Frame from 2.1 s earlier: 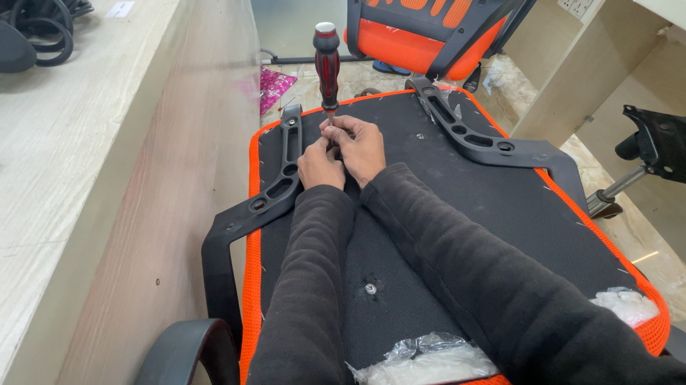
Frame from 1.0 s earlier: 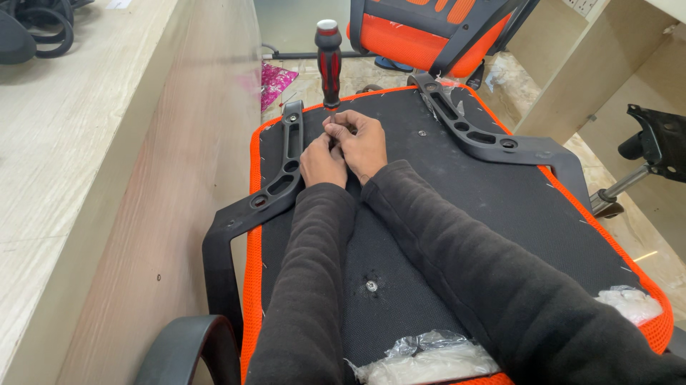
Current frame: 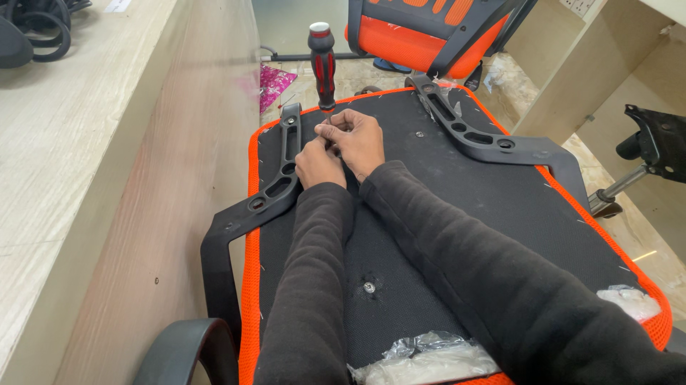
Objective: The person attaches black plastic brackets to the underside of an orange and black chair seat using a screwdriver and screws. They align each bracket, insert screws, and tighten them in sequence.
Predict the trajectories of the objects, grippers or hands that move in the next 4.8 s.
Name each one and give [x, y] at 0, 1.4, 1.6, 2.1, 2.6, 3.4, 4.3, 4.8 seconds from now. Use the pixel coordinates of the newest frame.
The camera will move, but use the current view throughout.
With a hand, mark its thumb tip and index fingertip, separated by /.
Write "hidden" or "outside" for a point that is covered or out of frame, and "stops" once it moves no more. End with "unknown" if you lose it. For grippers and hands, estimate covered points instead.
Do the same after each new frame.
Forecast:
red and black screwdriver: [326, 90] [314, 85] [318, 84] [318, 82] [325, 82] [353, 92] [387, 207] [389, 210]
small silver screw: hidden [333, 153] [336, 154] hidden hidden [363, 156] stops
left hand: [331, 145]/[331, 136] [331, 142]/[330, 138] [332, 145]/[332, 138] [331, 144]/[331, 137] [333, 142]/[333, 137] [334, 190]/[335, 176] [357, 263]/[368, 253] [387, 283]/[387, 272]
right hand: [320, 128]/[324, 127] [312, 100]/[317, 85] [311, 104]/[327, 85] [319, 94]/[314, 89] [317, 94]/[314, 89] [348, 117]/[340, 102] [386, 245]/[373, 228] [395, 243]/[370, 231]

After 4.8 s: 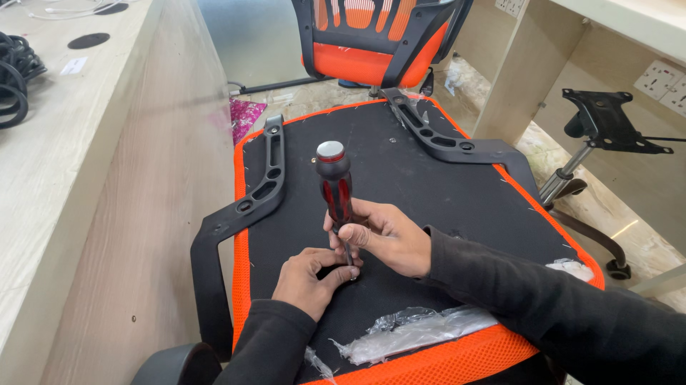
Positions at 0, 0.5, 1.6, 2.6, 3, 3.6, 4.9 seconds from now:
right hand: [345, 231]/[328, 227] [349, 227]/[331, 212] [346, 230]/[326, 229] stops

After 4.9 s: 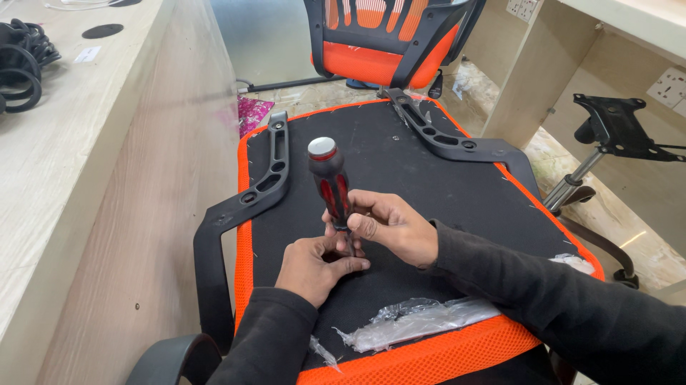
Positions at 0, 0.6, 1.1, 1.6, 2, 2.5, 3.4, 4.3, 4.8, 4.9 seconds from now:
red and black screwdriver: [337, 200] [340, 201] [337, 200] [342, 199] [341, 199] [336, 196] [336, 193] [341, 195] [347, 190] [347, 190]

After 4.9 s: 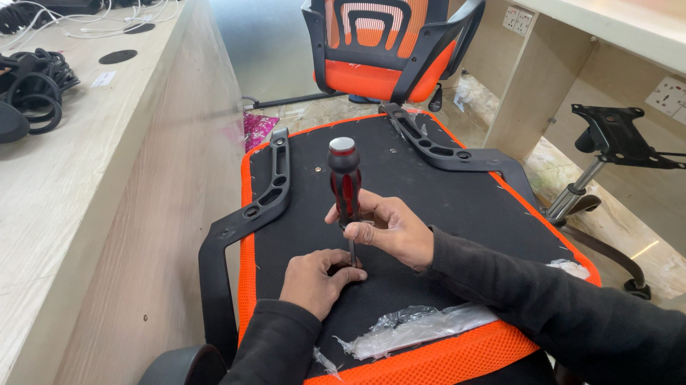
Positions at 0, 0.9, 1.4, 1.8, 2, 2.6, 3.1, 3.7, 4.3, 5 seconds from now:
red and black screwdriver: [347, 202] [344, 206] [339, 205] [330, 209] [343, 202] [340, 202] [347, 200] [344, 201] [344, 200] [342, 207]
left hand: [362, 273]/[356, 266] [369, 280]/[348, 273] [364, 283]/[357, 269] [367, 283]/[350, 270] [364, 285]/[359, 269] [363, 285]/[356, 267] [368, 288]/[354, 267] stops
right hand: [351, 233]/[333, 218] [340, 251]/[331, 235] [349, 254]/[339, 247] [348, 261]/[342, 254] [353, 254]/[343, 249] [347, 253]/[342, 247] [348, 252]/[341, 245] [349, 254]/[338, 249] [349, 251]/[342, 244] [348, 254]/[342, 244]

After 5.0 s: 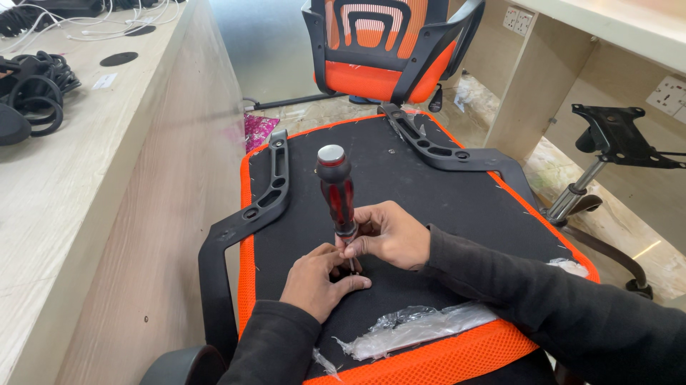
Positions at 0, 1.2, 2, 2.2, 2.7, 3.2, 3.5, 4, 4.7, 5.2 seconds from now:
red and black screwdriver: [341, 207] [338, 201] [345, 194] [345, 195] [328, 218] [339, 198] [339, 202] [328, 215] [326, 204] [332, 195]

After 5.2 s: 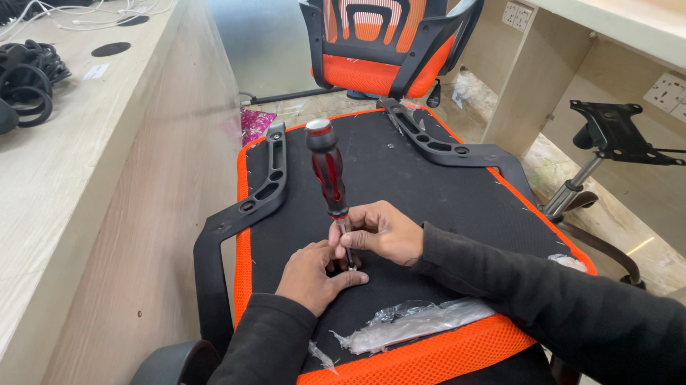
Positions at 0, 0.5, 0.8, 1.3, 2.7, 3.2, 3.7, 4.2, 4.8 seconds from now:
red and black screwdriver: [333, 190] [332, 193] [340, 191] [348, 168] [348, 226] stops
left hand: [366, 280]/[351, 269] [360, 266]/[353, 257] [364, 278]/[355, 260] [363, 281]/[358, 256] [332, 250]/[333, 223] stops
right hand: [345, 242]/[336, 242] [346, 244]/[339, 234] [350, 237]/[341, 236] [354, 216]/[345, 213] [366, 281]/[350, 285] [357, 275]/[347, 267] [362, 277]/[352, 277] [356, 280]/[346, 276] [357, 279]/[345, 281]

